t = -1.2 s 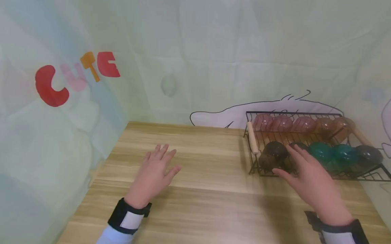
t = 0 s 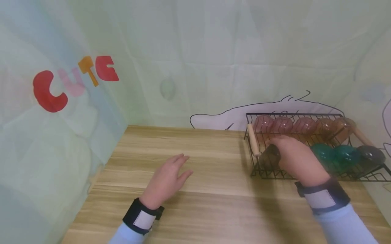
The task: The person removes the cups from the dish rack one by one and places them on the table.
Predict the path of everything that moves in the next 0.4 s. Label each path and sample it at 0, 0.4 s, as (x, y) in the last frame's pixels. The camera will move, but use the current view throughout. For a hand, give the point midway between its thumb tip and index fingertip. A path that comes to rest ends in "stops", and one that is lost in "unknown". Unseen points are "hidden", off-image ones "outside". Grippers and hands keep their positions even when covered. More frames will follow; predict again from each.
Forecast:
dark smoky translucent cup: (270, 157) (274, 145)

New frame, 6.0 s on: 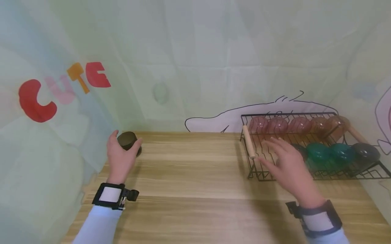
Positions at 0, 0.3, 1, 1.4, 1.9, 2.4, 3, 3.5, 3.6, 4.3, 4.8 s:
dark smoky translucent cup: (299, 152) (299, 152) (299, 152) (287, 162) (287, 162) (280, 149) (237, 151) (224, 153) (223, 153) stops
left hand: (123, 134) (144, 137) (178, 157) (180, 161) (181, 164) (183, 163) (186, 153) (199, 152) stops
right hand: (253, 149) (264, 148) (273, 151) (277, 154) (281, 153) (270, 143) (234, 150) (221, 156) (220, 157) (219, 159) (217, 160)

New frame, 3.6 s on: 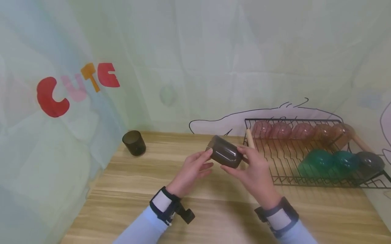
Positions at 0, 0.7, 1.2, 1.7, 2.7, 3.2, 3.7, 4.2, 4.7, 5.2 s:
dark smoky translucent cup: (224, 152) (225, 156) (224, 155) (209, 148) (166, 142) (159, 144) stops
left hand: (203, 152) (205, 152) (203, 151) (191, 144) (156, 139) (150, 141) (149, 141) (148, 140) (161, 138) (189, 154)
right hand: (222, 158) (222, 160) (219, 161) (230, 155) (249, 153) (250, 153) (249, 154) (251, 153) (264, 149) (284, 153)

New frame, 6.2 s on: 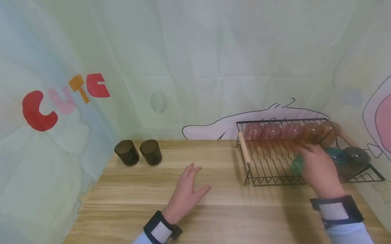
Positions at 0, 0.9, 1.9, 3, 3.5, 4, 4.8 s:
teal translucent cup: (300, 164) (291, 154) (233, 150) (211, 163) (208, 162) (189, 150) (179, 149)
left hand: (198, 175) (194, 170) (189, 158) (194, 157) (190, 155) (176, 145) (171, 145)
right hand: (293, 157) (286, 151) (231, 150) (210, 166) (209, 167) (234, 153) (244, 151)

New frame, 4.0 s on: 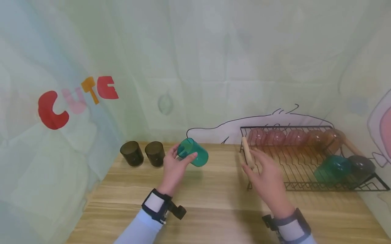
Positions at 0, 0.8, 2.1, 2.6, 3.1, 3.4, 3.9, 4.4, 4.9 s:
teal translucent cup: (194, 152) (183, 151) (178, 152) stops
teal translucent cup: (333, 169) (333, 169) (333, 169) (333, 169) (333, 169) (330, 168) (326, 166) stops
left hand: (180, 147) (176, 146) (170, 148) (173, 148) (187, 157) (192, 164) (198, 173) stops
right hand: (238, 156) (248, 155) (245, 158) (246, 157) (275, 150) (295, 152) (301, 156) (313, 157) (316, 159)

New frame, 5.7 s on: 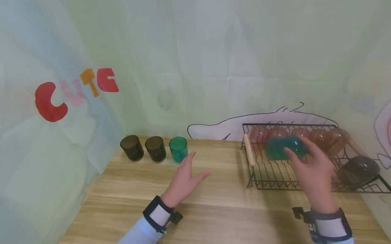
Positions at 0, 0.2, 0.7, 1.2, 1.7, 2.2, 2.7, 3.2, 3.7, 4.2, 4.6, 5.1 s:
teal translucent cup: (285, 148) (268, 148) (239, 151) (226, 155) (226, 156) (218, 156) (205, 150) stops
left hand: (194, 159) (195, 155) (201, 153) (205, 152) (207, 152) (204, 148) (195, 143) (196, 143) (199, 146) (197, 146) (195, 144) (192, 144)
right hand: (284, 142) (271, 142) (244, 145) (233, 150) (233, 152) (231, 154) (251, 148) (259, 153) (256, 157) (255, 159) (255, 158) (266, 157)

